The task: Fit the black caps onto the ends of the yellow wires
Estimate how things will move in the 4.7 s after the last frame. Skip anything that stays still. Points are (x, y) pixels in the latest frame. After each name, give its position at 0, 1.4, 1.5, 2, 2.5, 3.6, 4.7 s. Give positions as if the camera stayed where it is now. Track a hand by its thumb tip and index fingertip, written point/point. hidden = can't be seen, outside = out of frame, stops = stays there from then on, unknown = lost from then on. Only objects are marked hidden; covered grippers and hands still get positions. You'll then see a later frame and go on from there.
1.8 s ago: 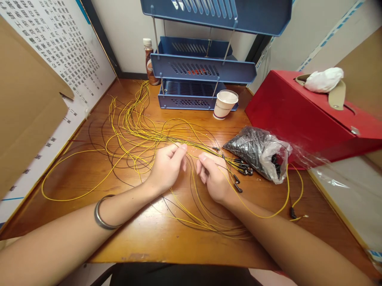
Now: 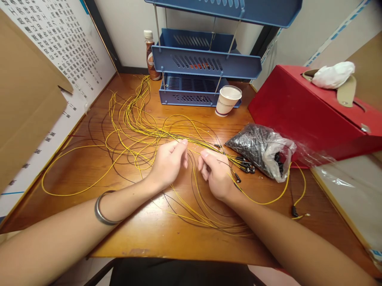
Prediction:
left hand: (187, 140)/(187, 162) (195, 145)/(190, 166) (197, 145)/(191, 166) (193, 143)/(189, 164) (198, 145)/(192, 167) (190, 142)/(188, 163) (186, 140)/(186, 161)

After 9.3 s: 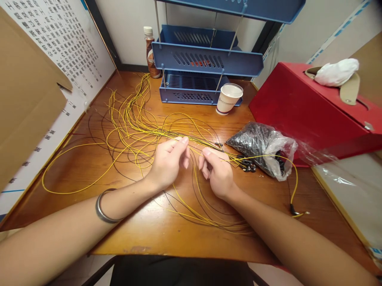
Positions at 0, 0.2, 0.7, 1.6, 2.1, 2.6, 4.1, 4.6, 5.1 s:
yellow wire with black cap: (196, 148) (194, 147) (195, 148) (197, 149) (197, 150) (197, 151) (196, 151) (198, 157) (198, 162)
dark brown wire with black cap: (223, 160) (222, 159) (222, 159) (221, 157) (221, 158) (220, 158) (223, 157) (195, 148) (200, 149)
left hand: (190, 138)/(188, 162) (188, 136)/(186, 158) (190, 137)/(188, 160) (193, 138)/(191, 164) (196, 142)/(192, 169) (197, 141)/(193, 170) (190, 139)/(188, 164) (199, 141)/(191, 169) (202, 140)/(192, 168)

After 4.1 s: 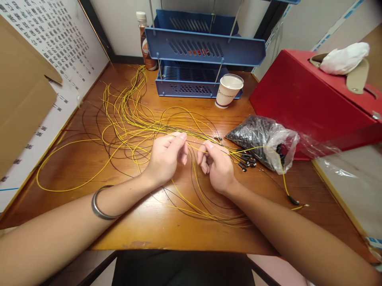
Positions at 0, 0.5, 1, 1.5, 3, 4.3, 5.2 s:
yellow wire with black cap: (194, 145) (197, 152) (197, 156) (192, 148) (194, 145) (188, 140) (193, 145)
dark brown wire with black cap: (222, 151) (194, 143) (199, 143) (194, 141) (195, 141) (188, 137) (190, 137)
left hand: (188, 133)/(186, 159) (198, 135)/(189, 164) (200, 134)/(191, 164) (185, 121)/(177, 152) (187, 128)/(184, 153) (183, 127)/(180, 153) (186, 131)/(179, 156)
right hand: (204, 139)/(199, 164) (204, 142)/(200, 165) (207, 141)/(205, 165) (205, 141)/(203, 165) (202, 144)/(199, 169) (205, 139)/(195, 154) (210, 139)/(216, 117)

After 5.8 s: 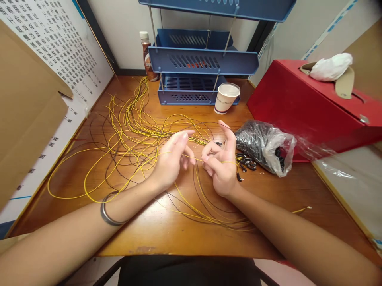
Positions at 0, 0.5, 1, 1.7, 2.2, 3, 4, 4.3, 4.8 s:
yellow wire with black cap: (198, 160) (194, 161) (191, 147) (202, 155) (199, 156) (188, 154) (201, 156) (200, 155) (148, 165)
dark brown wire with black cap: (170, 149) (169, 141) (167, 135) (172, 161) (173, 152) (167, 135) (181, 149) (181, 159) (179, 164)
left hand: (190, 133)/(197, 135) (184, 133)/(189, 151) (172, 127)/(170, 154) (201, 151)/(188, 178) (191, 147)/(181, 170) (174, 126)/(180, 141) (197, 142)/(195, 153) (198, 147)/(193, 170) (203, 150)/(195, 173)
right hand: (202, 154)/(216, 124) (202, 154)/(215, 123) (225, 135)/(220, 121) (233, 130)/(217, 135) (237, 128)/(218, 152) (207, 140)/(199, 166) (217, 134)/(212, 154) (208, 138)/(204, 154) (202, 145)/(204, 161)

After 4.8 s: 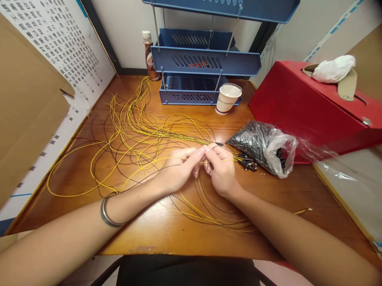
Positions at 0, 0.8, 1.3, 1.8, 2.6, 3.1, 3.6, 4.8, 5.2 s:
yellow wire with black cap: (149, 164) (141, 165) stops
dark brown wire with black cap: (180, 164) (181, 165) (166, 155) (158, 152) (170, 157) (168, 155) (170, 157) (169, 156) (167, 157)
left hand: (205, 150)/(196, 173) (206, 152)/(199, 177) (181, 127)/(181, 154) (166, 122)/(177, 141) (188, 130)/(192, 148) (184, 129)/(191, 146) (191, 132)/(193, 148) (192, 136)/(192, 153) (193, 140)/(184, 162)
right hand: (203, 145)/(205, 162) (202, 143)/(207, 160) (201, 144)/(199, 162) (220, 135)/(217, 138) (220, 132)/(208, 143) (219, 134)/(202, 149) (203, 142)/(197, 156) (223, 138)/(205, 146) (238, 131)/(218, 140)

